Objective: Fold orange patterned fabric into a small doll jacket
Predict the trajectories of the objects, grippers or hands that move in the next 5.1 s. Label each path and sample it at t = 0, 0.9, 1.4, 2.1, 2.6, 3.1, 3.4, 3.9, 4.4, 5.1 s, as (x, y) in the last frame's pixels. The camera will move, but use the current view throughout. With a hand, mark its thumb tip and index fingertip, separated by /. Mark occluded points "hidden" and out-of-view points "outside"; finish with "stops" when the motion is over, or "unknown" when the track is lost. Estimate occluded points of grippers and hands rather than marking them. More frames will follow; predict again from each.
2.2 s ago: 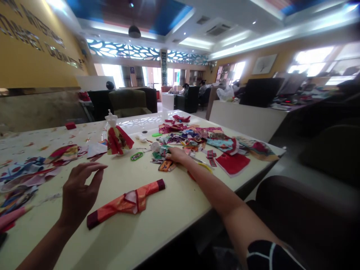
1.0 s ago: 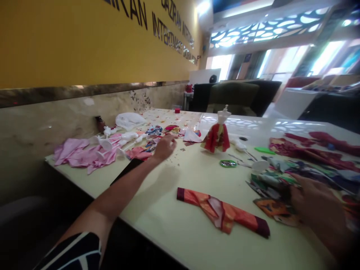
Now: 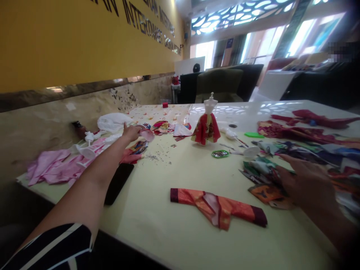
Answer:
white tape roll: (141, 130) (169, 119) (188, 133) (221, 189) (215, 189) (215, 187) (211, 185) (198, 178) (169, 148) (153, 152)
small red fabric scrap: (147, 137) (174, 136) (191, 162) (191, 162) (191, 162) (191, 162) (191, 162) (191, 162) (191, 162) (162, 133)
left hand: (139, 135)/(141, 134) (168, 129)/(170, 126) (184, 142)/(185, 135) (214, 190)/(214, 193) (222, 206)/(218, 200) (215, 200)/(217, 191) (211, 199)/(213, 192) (211, 192)/(218, 183) (169, 151)/(170, 152) (154, 150)/(159, 152)
right hand: (277, 167)/(279, 153) (271, 167)/(267, 157) (258, 171)/(253, 161) (233, 199)/(228, 189) (236, 197)/(236, 197) (248, 194)/(254, 198) (246, 195)/(253, 199) (229, 197)/(234, 203) (208, 156)/(204, 161) (162, 130)/(161, 130)

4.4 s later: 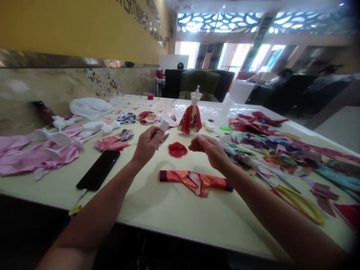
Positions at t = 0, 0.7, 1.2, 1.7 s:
white tape roll: (161, 130) (145, 136) (149, 137) (159, 143)
small red fabric scrap: (178, 149) (150, 120) (126, 130) (126, 130)
left hand: (162, 133)/(163, 134) (146, 133)/(150, 136) (149, 135)/(151, 138) (157, 137)/(158, 139)
right hand: (195, 139)/(191, 145) (151, 118)/(150, 117) (171, 126)/(169, 125) (272, 168)/(271, 170)

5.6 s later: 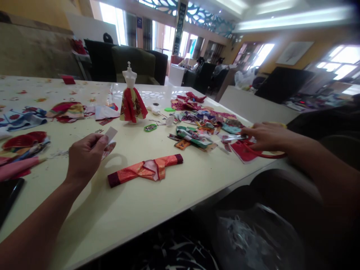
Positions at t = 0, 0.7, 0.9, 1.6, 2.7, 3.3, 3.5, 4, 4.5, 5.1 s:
white tape roll: (105, 148) (116, 138) (141, 134) (183, 128) (148, 137) (144, 142) (135, 142) (134, 145) (145, 147) (151, 149)
scissors with red and yellow handles: hidden (250, 147) (249, 149) (241, 155) (209, 146) (200, 150) (200, 154) (203, 159) (212, 160) (212, 160)
thin cut strip of white tape: hidden hidden hidden hidden hidden hidden (153, 147) (147, 154) (160, 153) (165, 148)
green and white patterned fabric scrap: (193, 136) (193, 136) (193, 136) (202, 141) (192, 133) stops
left hand: (107, 139)/(109, 142) (108, 125)/(111, 127) unknown

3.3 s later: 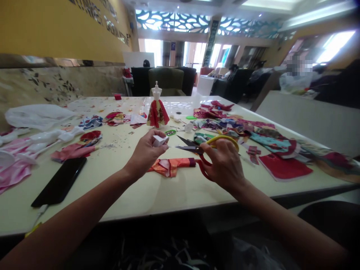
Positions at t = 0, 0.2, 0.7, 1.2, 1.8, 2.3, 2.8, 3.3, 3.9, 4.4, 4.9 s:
white tape roll: (158, 139) (153, 139) (153, 142) (159, 144) (165, 147) (175, 149) (177, 148) (179, 153) stops
scissors with red and yellow handles: (207, 151) (211, 157) (219, 166) (222, 162) stops
thin cut strip of white tape: hidden (165, 144) (161, 150) (171, 149) (176, 146) (190, 148) (199, 155) (198, 158) (196, 160) stops
left hand: (171, 146)/(165, 139) (162, 144)/(160, 139) (159, 150)/(159, 143) (168, 150)/(167, 144) (173, 148)/(172, 145) (184, 152)/(184, 147) (180, 156)/(189, 157) (179, 166)/(192, 167) (184, 164)/(195, 163) stops
right hand: (201, 156)/(201, 146) (208, 161)/(208, 151) (217, 168)/(214, 160) (179, 152)/(178, 154) (189, 152)/(189, 153) (192, 150)/(194, 153) (201, 157)/(202, 158) (200, 157)/(199, 158) (196, 158)/(194, 160) stops

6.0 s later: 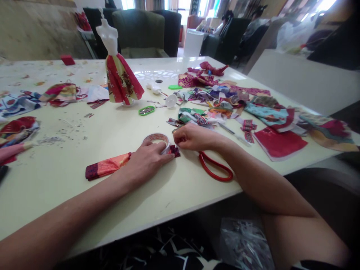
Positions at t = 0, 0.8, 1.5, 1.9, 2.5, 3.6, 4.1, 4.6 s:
white tape roll: (155, 143) (156, 145) (156, 144) (156, 144) (155, 144) (153, 141) (113, 123) (113, 136)
left hand: (168, 158)/(175, 156) (170, 159)/(178, 155) (171, 159)/(178, 154) (171, 158)/(178, 156) (171, 159)/(177, 155) (167, 153)/(173, 151) (125, 131)/(120, 102) (113, 142)/(115, 123)
right hand: (183, 144)/(182, 147) (182, 143)/(185, 149) (180, 152)/(183, 156) (188, 137)/(189, 142) (180, 150)/(184, 156) (181, 158)/(183, 162) (161, 130)/(158, 131) (107, 149)/(112, 152)

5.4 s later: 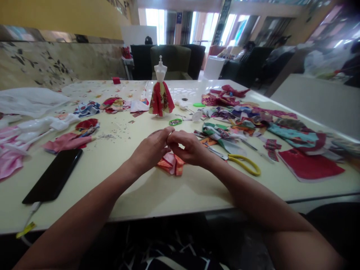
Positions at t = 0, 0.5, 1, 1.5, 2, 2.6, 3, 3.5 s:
white tape roll: (169, 140) (154, 136) (128, 137) (122, 141) (121, 142) (125, 144) (131, 146) (134, 146)
scissors with red and yellow handles: (236, 161) (236, 161) (233, 165) (232, 162) (234, 150) (153, 142) (158, 144) (160, 144)
left hand: (166, 147)/(174, 132) (162, 135)/(163, 133) (129, 124)/(129, 128) (121, 124)/(123, 125) (119, 123)/(121, 124) (129, 124)/(131, 127) (137, 129)/(141, 129) (137, 131)/(141, 130)
right hand: (174, 145)/(172, 150) (184, 131)/(179, 119) (240, 171)/(230, 155) (239, 171)/(229, 152) (233, 160)/(226, 138) (152, 151)/(158, 140) (155, 155)/(161, 142) (155, 156)/(162, 143)

